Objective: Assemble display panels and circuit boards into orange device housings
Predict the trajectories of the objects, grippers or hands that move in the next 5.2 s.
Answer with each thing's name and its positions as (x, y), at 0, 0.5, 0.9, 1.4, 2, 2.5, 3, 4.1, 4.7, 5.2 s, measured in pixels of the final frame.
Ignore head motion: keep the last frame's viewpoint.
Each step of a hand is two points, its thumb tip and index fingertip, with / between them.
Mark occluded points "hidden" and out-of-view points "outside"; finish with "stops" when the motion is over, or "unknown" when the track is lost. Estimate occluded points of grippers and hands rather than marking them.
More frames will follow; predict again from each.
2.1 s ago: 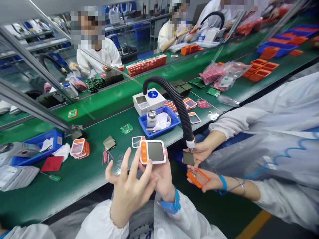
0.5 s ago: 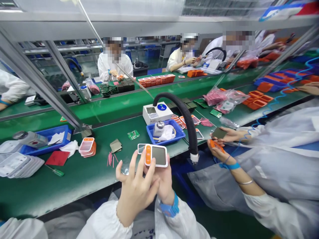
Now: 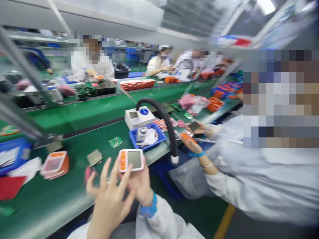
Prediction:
assembled orange and white device with circuit board: (131, 160) (92, 122) (67, 123) (68, 146) (50, 129) (77, 108) hidden (49, 140) stops
dark glass display panel: (95, 157) (95, 157) (95, 157) (95, 157) (95, 157) (95, 157) (95, 157) (97, 161) (94, 172) (99, 190)
left hand: (131, 184)/(134, 167) (95, 168)/(87, 150) (78, 162)/(70, 145) (88, 143)/(98, 141) (80, 144)/(89, 143) (86, 164)/(90, 162) (82, 171)/(84, 168) (86, 210)/(88, 203) (82, 189)/(90, 182) (94, 193)/(102, 182)
right hand: (143, 156)/(124, 155) (133, 136)/(117, 136) (110, 135)/(93, 138) (86, 166)/(86, 162) (86, 143)/(83, 132) (84, 109)/(86, 108) unknown

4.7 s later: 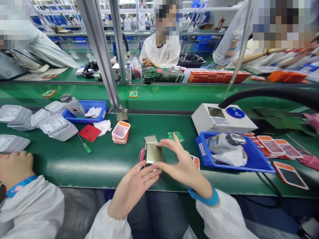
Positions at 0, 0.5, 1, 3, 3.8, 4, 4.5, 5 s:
dark glass display panel: (154, 154) (163, 180) (159, 182) (186, 166) (193, 199) (173, 208) (171, 236) (169, 234)
left hand: (142, 166)/(149, 163) (162, 183)/(166, 173) (157, 188)/(164, 175) unknown
right hand: (155, 158)/(158, 141) (168, 192)/(169, 162) (166, 195)/(168, 162) (197, 189)/(200, 154) (205, 235)/(209, 193) outside/(195, 198) (187, 220)/(188, 228) (184, 212)/(180, 217)

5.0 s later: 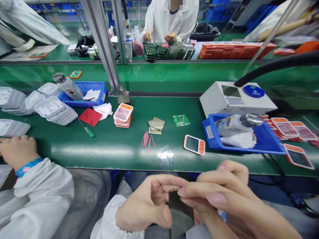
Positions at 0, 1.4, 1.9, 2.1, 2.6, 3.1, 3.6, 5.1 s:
dark glass display panel: (180, 214) (178, 205) (175, 198) (169, 187) (165, 182) (137, 163) (133, 164) (190, 173)
orange housing with clear window: (123, 113) (123, 113) (123, 113) (123, 113) (123, 113) (123, 113) (123, 113) (119, 103)
clear protective film: hidden hidden hidden hidden (174, 174) (173, 158) (165, 160) hidden
left hand: (171, 218)/(190, 186) (176, 211)/(182, 178) (176, 214)/(177, 173) (173, 202)/(169, 164) (164, 185)/(165, 161) (133, 159)/(139, 152) (127, 159)/(135, 152) (131, 108)/(114, 94)
right hand: (198, 193)/(196, 199) (191, 219)/(202, 217) (180, 219)/(185, 210) (178, 202)/(180, 201) (185, 167)/(190, 169) (180, 164)/(179, 169) (162, 181)/(157, 173) (191, 181)/(206, 161)

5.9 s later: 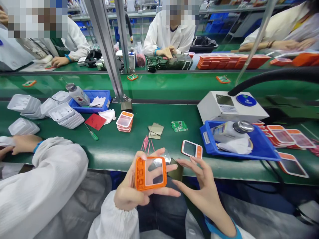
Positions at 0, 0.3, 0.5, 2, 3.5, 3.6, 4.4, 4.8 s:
dark glass display panel: (175, 170) (175, 168) (184, 169) (276, 222) outside outside outside outside
orange housing with clear window: (151, 173) (149, 173) (151, 181) (224, 218) (264, 227) (259, 229) (247, 229) outside
left hand: (148, 201)/(145, 161) (135, 191)/(144, 161) (137, 219)/(147, 168) (225, 204)/(231, 220) (271, 216)/(282, 228) (268, 219)/(279, 232) (240, 224)/(262, 233) outside
right hand: (176, 178)/(190, 158) (175, 178)/(190, 159) (185, 180)/(200, 161) (269, 223)/(293, 228) outside outside outside outside/(262, 218)

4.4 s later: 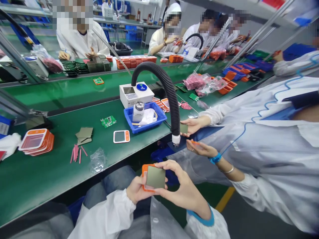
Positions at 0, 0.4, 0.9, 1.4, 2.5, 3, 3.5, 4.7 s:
dark glass display panel: (156, 177) (155, 195) (156, 195) (174, 163) (175, 157) (215, 178) (188, 166) (126, 168)
orange housing with clear window: (151, 178) (151, 193) (152, 195) (150, 187) (164, 168) (182, 163) (171, 160) (71, 193)
left hand: (146, 178)/(161, 173) (145, 197)/(164, 192) (145, 196)/(164, 191) (150, 183)/(162, 175) (164, 158)/(169, 161) (182, 152)/(188, 156) (170, 149)/(176, 152) (51, 185)/(78, 169)
right hand: (158, 189)/(161, 169) (175, 212)/(147, 166) (176, 208)/(142, 180) (183, 163)/(169, 156) (178, 151)/(170, 151) (227, 174)/(206, 167) (193, 160)/(183, 159) (130, 155)/(121, 154)

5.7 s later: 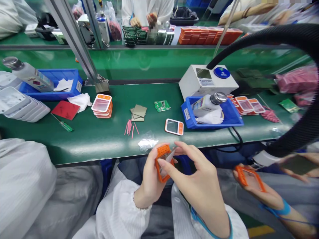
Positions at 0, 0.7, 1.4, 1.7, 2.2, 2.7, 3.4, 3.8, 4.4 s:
dark glass display panel: (168, 159) (170, 163) (167, 163) (166, 165) (165, 175) (162, 173) (123, 152) (115, 148) (128, 156)
orange housing with clear window: (165, 163) (167, 164) (164, 161) (165, 162) (165, 170) (163, 167) (122, 149) (115, 146) (127, 154)
pink connector strip: (137, 128) (137, 128) (137, 128) (137, 128) (137, 128) (137, 128) (137, 128) (137, 126) (144, 126)
left hand: (156, 147)/(168, 145) (160, 146)/(175, 148) (153, 143)/(170, 144) (155, 143)/(174, 145) (157, 156)/(179, 151) (164, 171)/(176, 151) (129, 141)/(129, 131) (118, 144)/(120, 135) (128, 163)/(129, 138)
right hand: (163, 158)/(171, 143) (162, 158)/(167, 152) (159, 160)/(163, 151) (159, 168)/(167, 154) (162, 192)/(165, 170) (159, 186)/(158, 171) (148, 129)/(146, 130) (141, 128)/(139, 132) (147, 128)/(147, 130)

